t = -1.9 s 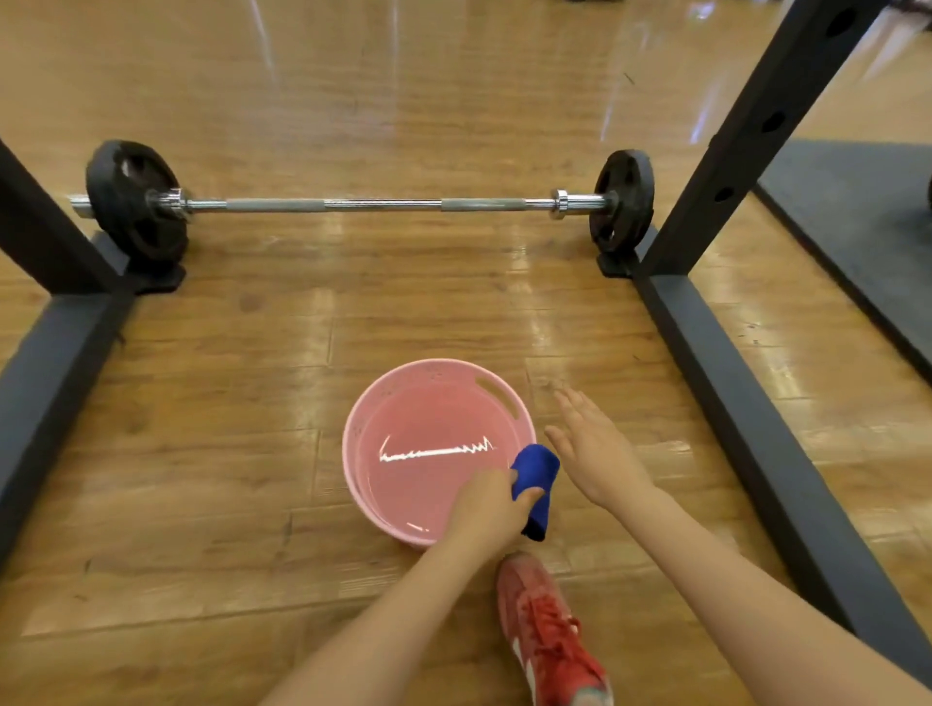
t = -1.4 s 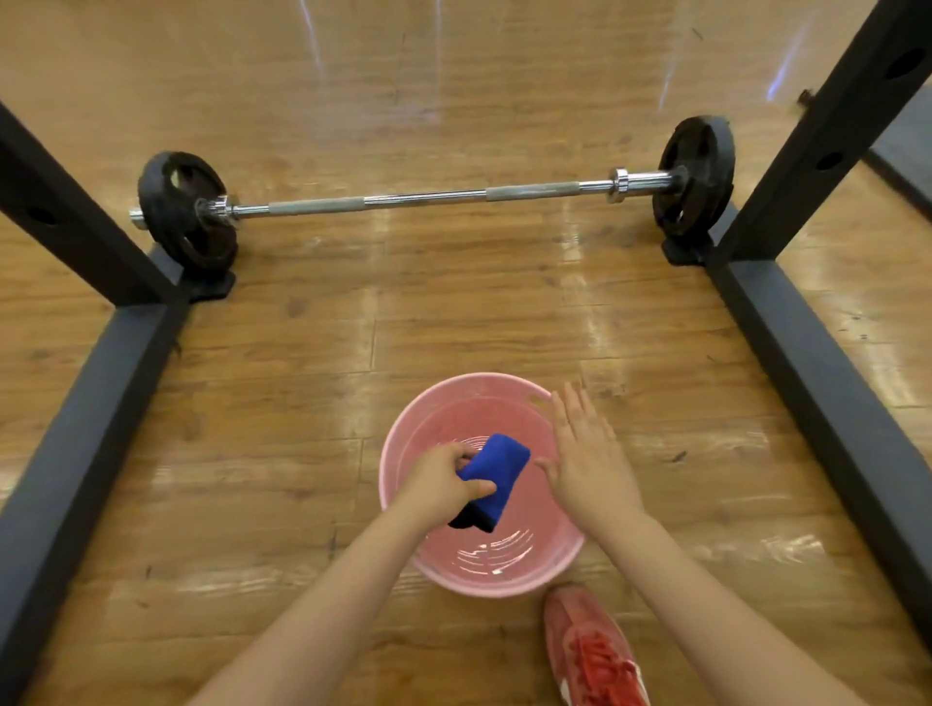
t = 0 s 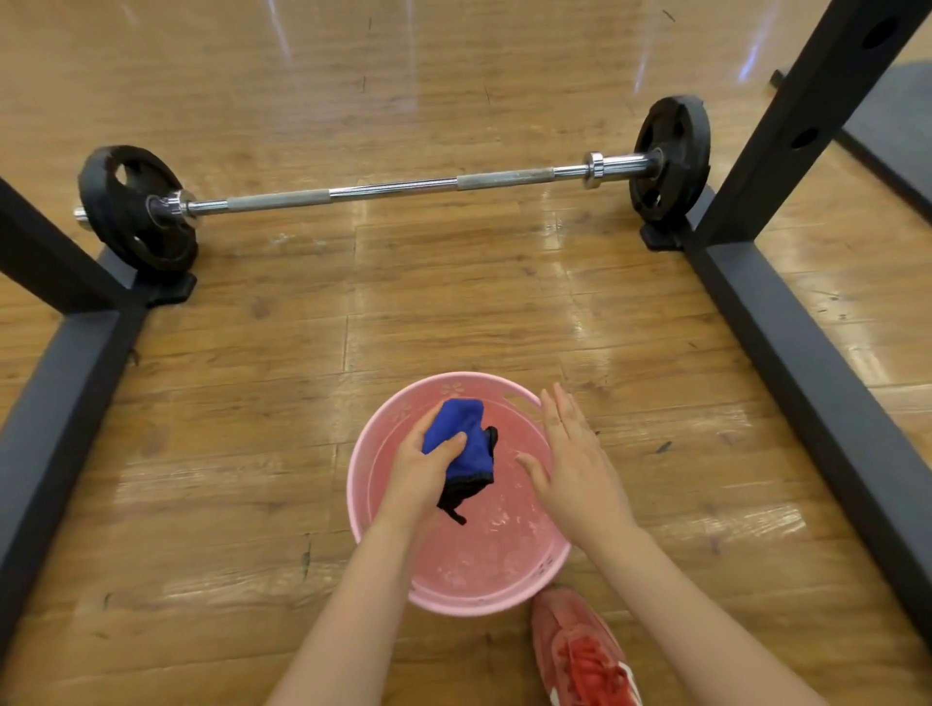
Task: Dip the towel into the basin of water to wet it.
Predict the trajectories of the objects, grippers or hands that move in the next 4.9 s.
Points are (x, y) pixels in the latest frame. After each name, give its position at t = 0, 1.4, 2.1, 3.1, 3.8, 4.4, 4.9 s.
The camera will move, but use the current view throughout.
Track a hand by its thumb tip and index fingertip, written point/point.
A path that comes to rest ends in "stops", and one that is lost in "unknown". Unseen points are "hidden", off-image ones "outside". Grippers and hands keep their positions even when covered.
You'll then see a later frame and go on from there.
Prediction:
blue towel with black trim: (460, 448) (462, 471) (464, 475) (481, 456) (463, 459) (461, 473) (479, 460)
left hand: (464, 435)/(457, 403) (464, 404)/(470, 455) (465, 414)/(459, 457) (492, 448)/(487, 420) (476, 429)/(474, 424) (475, 433)/(463, 463) (497, 447)/(488, 412)

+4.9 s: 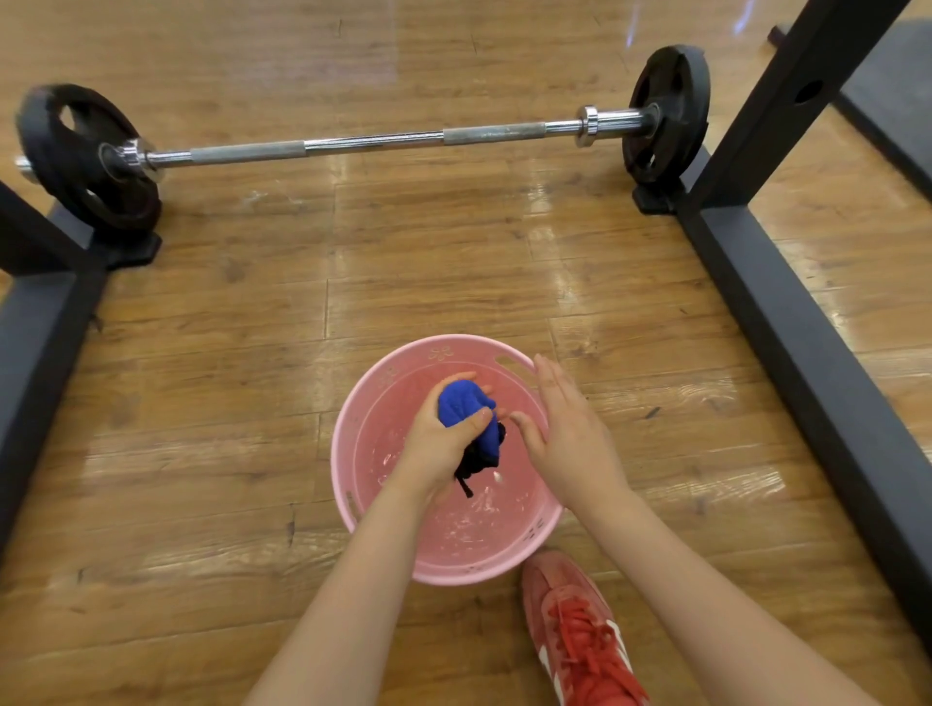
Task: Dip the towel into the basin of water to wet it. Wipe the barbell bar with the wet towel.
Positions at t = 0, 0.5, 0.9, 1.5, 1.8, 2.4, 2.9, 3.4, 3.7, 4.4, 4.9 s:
blue towel with black trim: (470, 425) (454, 431) (454, 429) (449, 444) (402, 564) outside hidden hidden hidden hidden hidden
left hand: (489, 412)/(480, 376) (472, 385)/(458, 426) (473, 386)/(466, 421) (454, 448)/(468, 425) (372, 586)/(395, 530) outside unknown
right hand: (510, 405)/(535, 347) (512, 404)/(536, 345) (511, 407)/(536, 347) (517, 456)/(517, 402) (480, 586)/(475, 505) outside unknown

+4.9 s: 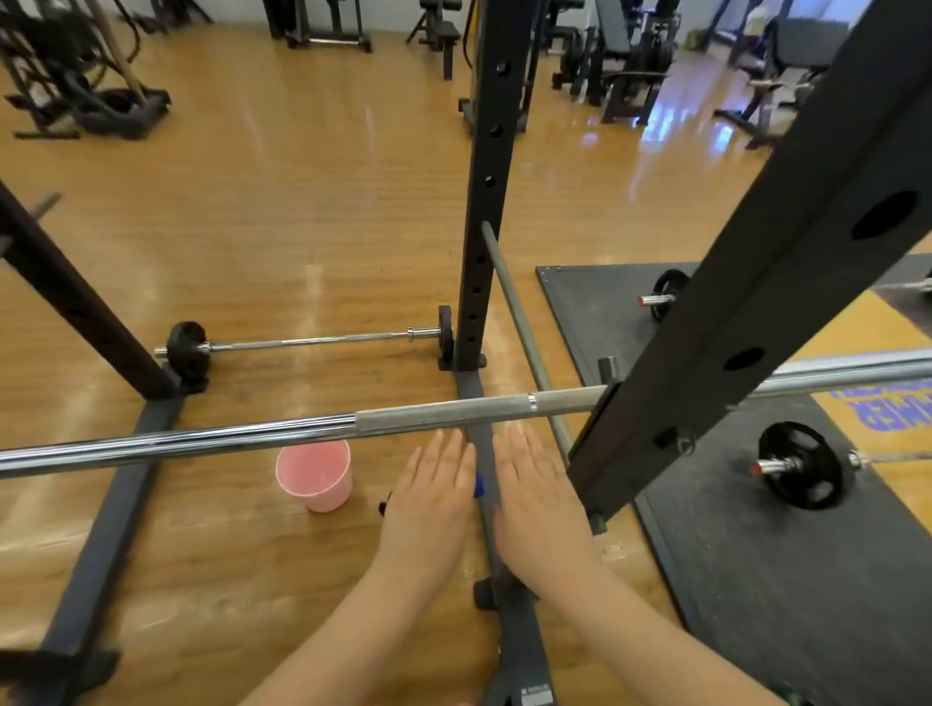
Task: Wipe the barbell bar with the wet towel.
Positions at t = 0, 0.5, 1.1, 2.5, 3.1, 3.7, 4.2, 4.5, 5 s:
blue towel with black trim: (476, 486) (546, 492) (822, 469) (890, 348) (927, 360) outside outside outside outside
left hand: (452, 496)/(459, 468) (512, 535)/(525, 464) (814, 473)/(795, 442) (841, 372)/(814, 341) (886, 373)/(841, 348) outside/(898, 333) (922, 367)/(898, 333) (925, 366)/(901, 332) outside/(899, 332)
right hand: (496, 544)/(505, 458) (554, 536)/(558, 455) (798, 495)/(817, 432) (888, 355)/(881, 328) (921, 373)/(917, 350) outside outside outside outside

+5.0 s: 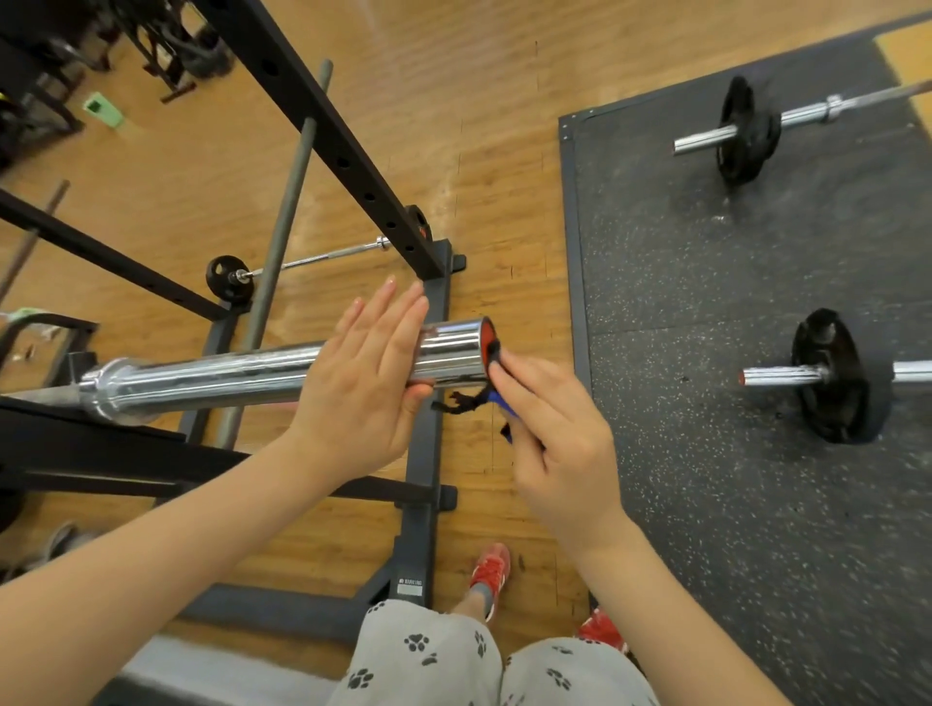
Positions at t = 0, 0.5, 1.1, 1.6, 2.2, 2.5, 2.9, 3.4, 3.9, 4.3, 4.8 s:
blue towel with black trim: (498, 396) (500, 363) (502, 366) (507, 396) (475, 345) (469, 360) (392, 354) (427, 379) (438, 371) (405, 359) (395, 353)
left hand: (433, 361)/(417, 293) (434, 363)/(417, 294) (430, 365)/(417, 296) (431, 363)/(418, 297) (430, 371)/(419, 303) (421, 376)/(412, 301) (311, 365)/(294, 298) (307, 362)/(298, 299) (293, 372)/(280, 303) (176, 388)/(154, 333) (136, 355)/(132, 316)
right hand: (513, 393)/(497, 355) (515, 365)/(505, 323) (511, 368)/(501, 325) (507, 388)/(499, 338) (483, 351)/(477, 305) (474, 369)/(472, 325) (392, 358)/(400, 324) (434, 396)/(434, 354) (447, 383)/(446, 341) (416, 369)/(415, 331) (396, 360)/(410, 320)

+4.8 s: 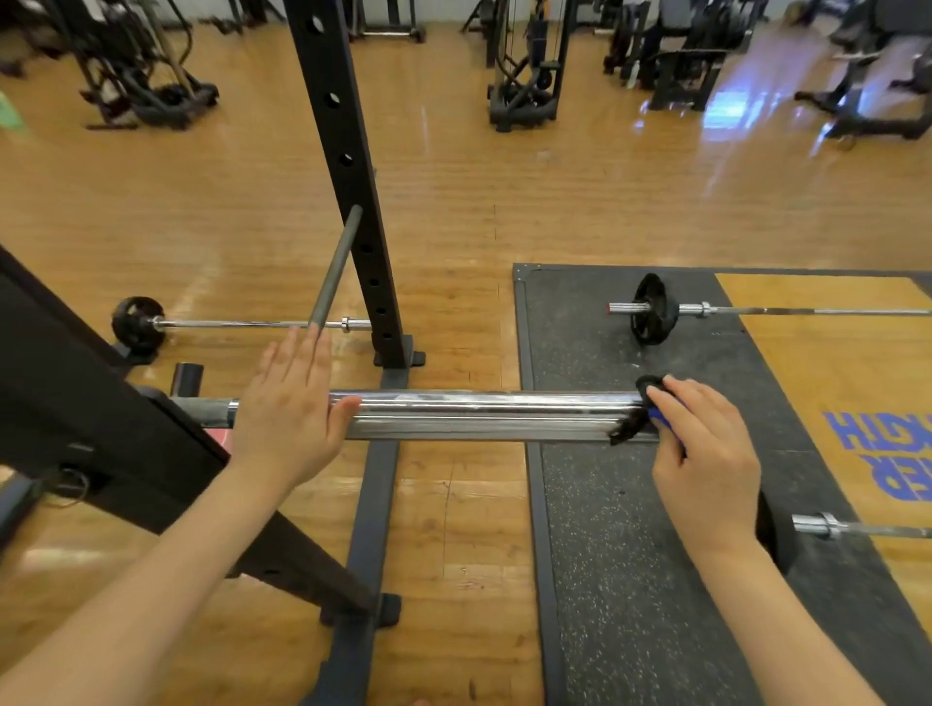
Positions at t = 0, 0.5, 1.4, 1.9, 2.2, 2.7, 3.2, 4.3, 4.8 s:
blue towel with black trim: (652, 409) (649, 423) (652, 408) (656, 413) (641, 422) (654, 429) (650, 421) (639, 401) (650, 413)
left hand: (361, 377)/(314, 340) (354, 402)/(300, 361) (348, 403)/(298, 356) (333, 414)/(290, 371) (343, 398)/(293, 370) (340, 416)/(289, 378) (343, 403)/(287, 366) (355, 397)/(303, 358) (346, 411)/(292, 361)
right hand: (674, 412)/(659, 387) (668, 437)/(660, 401) (639, 398)/(642, 386) (652, 401)/(653, 381) (637, 417)/(639, 399) (653, 428)/(658, 404) (661, 431)/(659, 394) (650, 402)/(646, 384) (653, 434)/(650, 406)

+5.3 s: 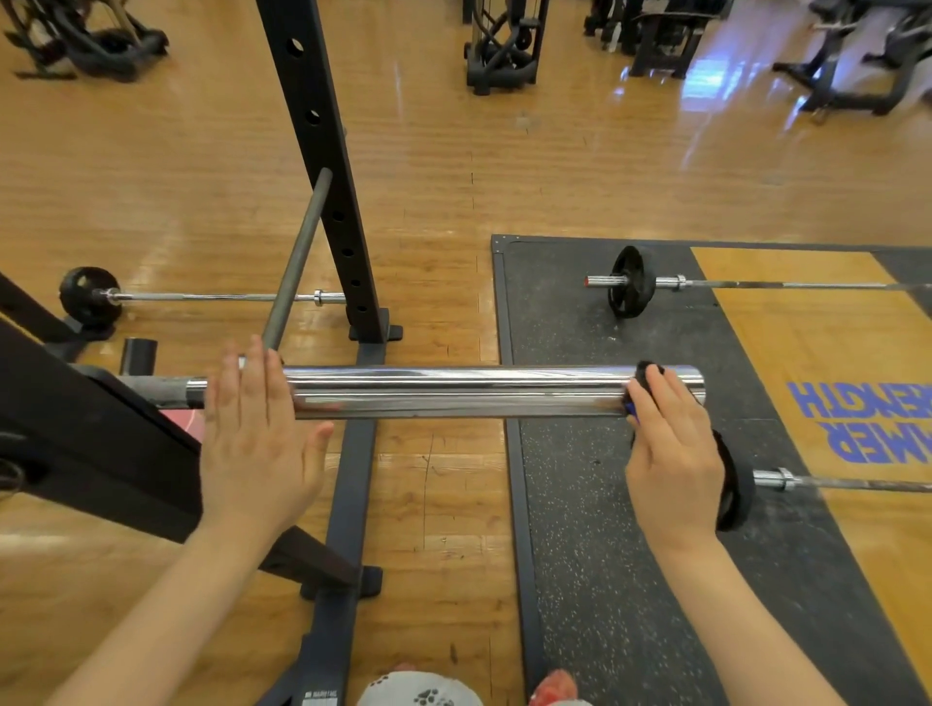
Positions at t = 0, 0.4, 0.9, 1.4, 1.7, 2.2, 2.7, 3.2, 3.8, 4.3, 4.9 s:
blue towel with black trim: (638, 392) (634, 392) (627, 374) (641, 383) (633, 406) (634, 392) (634, 401) (623, 383) (637, 388) (645, 400) (647, 407)
left hand: (328, 405)/(262, 353) (331, 373)/(277, 343) (320, 391)/(256, 341) (321, 368)/(272, 324) (318, 406)/(248, 357) (326, 370)/(267, 319) (325, 390)/(252, 334) (319, 366)/(254, 315) (331, 358)/(253, 312) (316, 380)/(243, 324) (318, 376)/(252, 321)
right hand: (648, 405)/(644, 381) (645, 404)/(640, 378) (640, 381)/(637, 356) (654, 385)/(648, 357) (643, 422)/(638, 395) (641, 420)/(635, 390) (641, 424)/(634, 398) (634, 399)/(626, 377) (643, 413)/(639, 383) (652, 429)/(648, 398) (659, 433)/(653, 403)

